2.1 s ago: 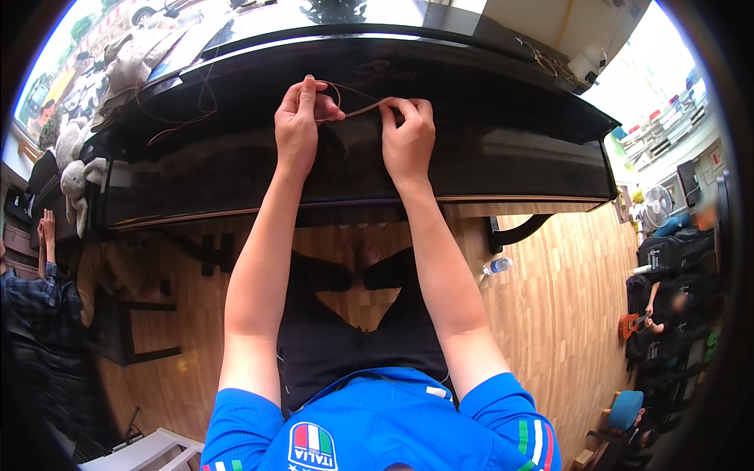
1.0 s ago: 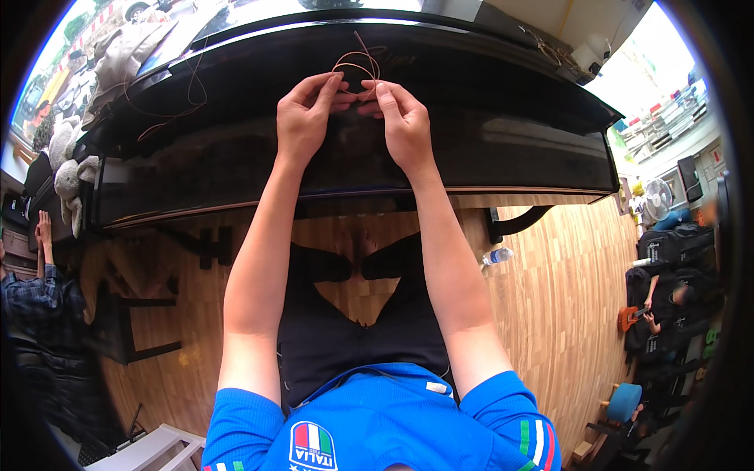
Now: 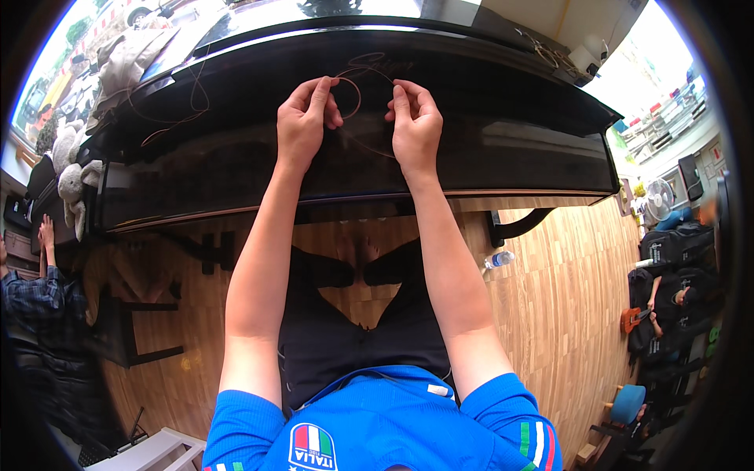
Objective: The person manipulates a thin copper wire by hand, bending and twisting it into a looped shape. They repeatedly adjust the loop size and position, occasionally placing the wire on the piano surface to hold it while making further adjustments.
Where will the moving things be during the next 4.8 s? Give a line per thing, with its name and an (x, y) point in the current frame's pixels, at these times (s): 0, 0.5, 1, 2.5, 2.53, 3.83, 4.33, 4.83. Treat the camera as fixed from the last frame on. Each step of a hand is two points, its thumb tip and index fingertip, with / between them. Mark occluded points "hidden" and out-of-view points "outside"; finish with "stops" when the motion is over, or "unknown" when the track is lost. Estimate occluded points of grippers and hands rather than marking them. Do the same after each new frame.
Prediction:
thin copper wire: (357, 97) (337, 95) (358, 100) (345, 92) (345, 81) (368, 144) (380, 166) (394, 192)
left hand: (325, 82)/(337, 82) (306, 79)/(317, 76) (331, 85)/(342, 84) (312, 80)/(321, 76) (311, 80)/(321, 76) (345, 152)/(358, 155) (399, 192)/(387, 161) (396, 281)/(406, 240)
right hand: (396, 88)/(393, 85) (380, 94)/(372, 97) (387, 90)/(382, 83) (392, 102)/(392, 87) (397, 100)/(396, 86) (373, 92)/(362, 97) (380, 87)/(371, 120) (405, 80)/(386, 120)

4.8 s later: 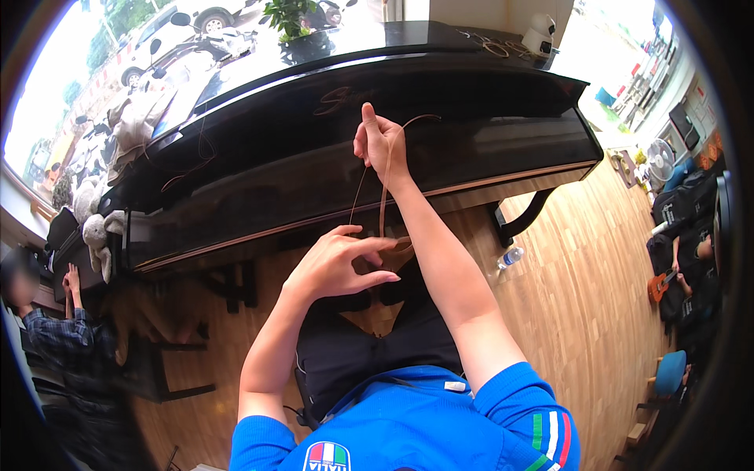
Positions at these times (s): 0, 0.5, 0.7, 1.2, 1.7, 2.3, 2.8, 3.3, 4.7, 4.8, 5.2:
thin copper wire: (377, 200) (358, 213) (362, 211) (360, 155) (372, 211) (393, 181) (371, 258) (402, 200) (394, 198) (390, 224) (380, 216)
left hand: (392, 277)/(395, 240) (371, 312)/(378, 275) (358, 266)/(360, 258) (358, 170)/(362, 162) (378, 219)/(373, 214) (372, 220)/(374, 215) (363, 257)/(358, 257) (360, 219)/(369, 224) (393, 256)/(395, 247) (381, 254)/(381, 245) (368, 203)/(374, 204)
right hand: (369, 105)/(362, 143) (369, 104)/(361, 136) (376, 112)/(364, 140) (347, 213)/(339, 217) (380, 205)/(378, 204) (433, 161)/(403, 168) (380, 256)/(378, 265) (449, 194)/(432, 211) (391, 219)/(384, 208) (392, 236)/(387, 234) (393, 199)/(388, 220)

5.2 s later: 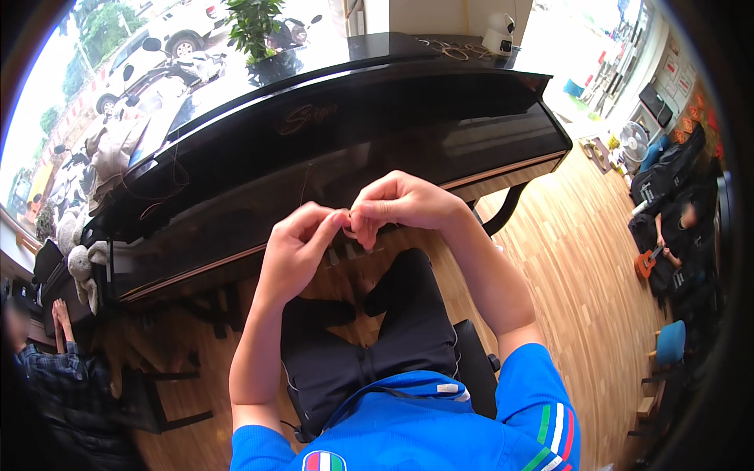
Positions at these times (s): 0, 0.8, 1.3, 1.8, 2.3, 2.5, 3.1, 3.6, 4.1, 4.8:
thin copper wire: (350, 228) (339, 206) (353, 211) (324, 179) (317, 176) (318, 176) (318, 173) (323, 177) (319, 171) (317, 160)
left hand: (338, 217)/(344, 218) (317, 185)/(331, 204) (335, 192)/(347, 200) (311, 164)/(320, 165) (302, 165)/(311, 163) (303, 165)/(311, 162) (302, 164)/(310, 162) (306, 163)/(316, 164) (303, 163)/(314, 164) (300, 159)/(308, 157)
right hand: (361, 211)/(358, 232) (366, 129)/(339, 177) (363, 134)/(356, 203) (321, 171)/(321, 172) (312, 166)/(312, 167) (312, 165)/(313, 167) (316, 152)/(318, 154) (333, 153)/(322, 160) (323, 163)/(317, 168) (337, 138)/(331, 138)

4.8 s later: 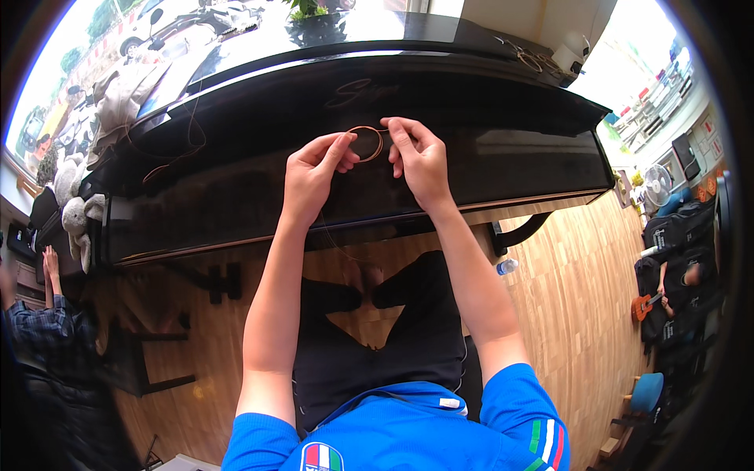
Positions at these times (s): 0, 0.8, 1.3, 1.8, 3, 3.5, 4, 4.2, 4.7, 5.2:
thin copper wire: (364, 144) (387, 130) (392, 121) (383, 125) (391, 144) (384, 139) (378, 149) (376, 152) (348, 141) (350, 149)
left hand: (345, 139)/(354, 138) (351, 155)/(358, 156) (265, 168)/(272, 158) (309, 124)/(321, 115) (402, 169)/(384, 142) (407, 290)/(407, 263) (356, 146)/(366, 145) (359, 151)/(366, 147) (325, 138)/(336, 134) (331, 138)/(341, 134)
right hand: (394, 124)/(384, 121) (411, 126)/(398, 129) (419, 123)/(406, 126) (405, 130)/(396, 133) (397, 132)/(394, 139) (401, 130)/(396, 137) (392, 139)/(390, 142) (392, 142)/(388, 143) (427, 210)/(395, 208) (458, 131)/(439, 120)

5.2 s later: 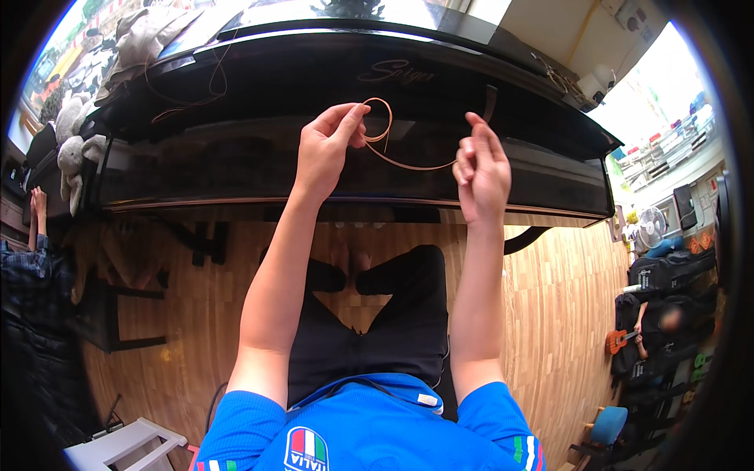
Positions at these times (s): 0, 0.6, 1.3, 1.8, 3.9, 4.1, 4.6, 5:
thin copper wire: (377, 125) (388, 138) (391, 143) (398, 159) (386, 140) (385, 140) (393, 149) (394, 160)
left hand: (360, 110)/(369, 108) (380, 121)/(383, 121) (386, 126)/(387, 126) (396, 142)/(396, 136) (376, 122)/(384, 121) (376, 121)/(384, 121) (385, 127)/(393, 126) (391, 138)/(396, 138)
right hand: (485, 129)/(468, 115) (404, 131)/(395, 118) (492, 113)/(471, 106) (410, 132)/(407, 124) (375, 244)/(332, 258) (382, 238)/(344, 241) (486, 246)/(478, 226) (414, 186)/(407, 178)

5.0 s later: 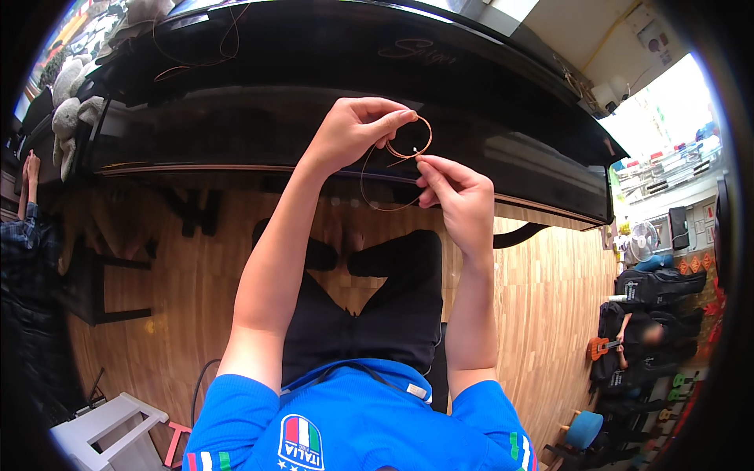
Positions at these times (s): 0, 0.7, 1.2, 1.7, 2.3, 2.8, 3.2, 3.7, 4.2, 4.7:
thin copper wire: (408, 138) (411, 148) (413, 144) (408, 153) (412, 155) (412, 153) (404, 152) (410, 147) (417, 139) (407, 151)
left hand: (408, 115)/(412, 116) (414, 123)/(415, 124) (412, 121)/(415, 123) (416, 128)/(420, 127) (419, 132)/(419, 131) (420, 131)/(422, 129) (418, 130)/(419, 124) (416, 127)/(418, 124) (413, 128)/(422, 120) (411, 126)/(415, 109)
right hand: (426, 166)/(419, 157) (489, 124)/(483, 113) (551, 139)/(542, 119) (425, 156)/(414, 144) (506, 121)/(493, 105) (503, 130)/(497, 119) (425, 150)/(422, 132) (470, 121)/(459, 111) (482, 119)/(476, 111) (420, 142)/(422, 127)

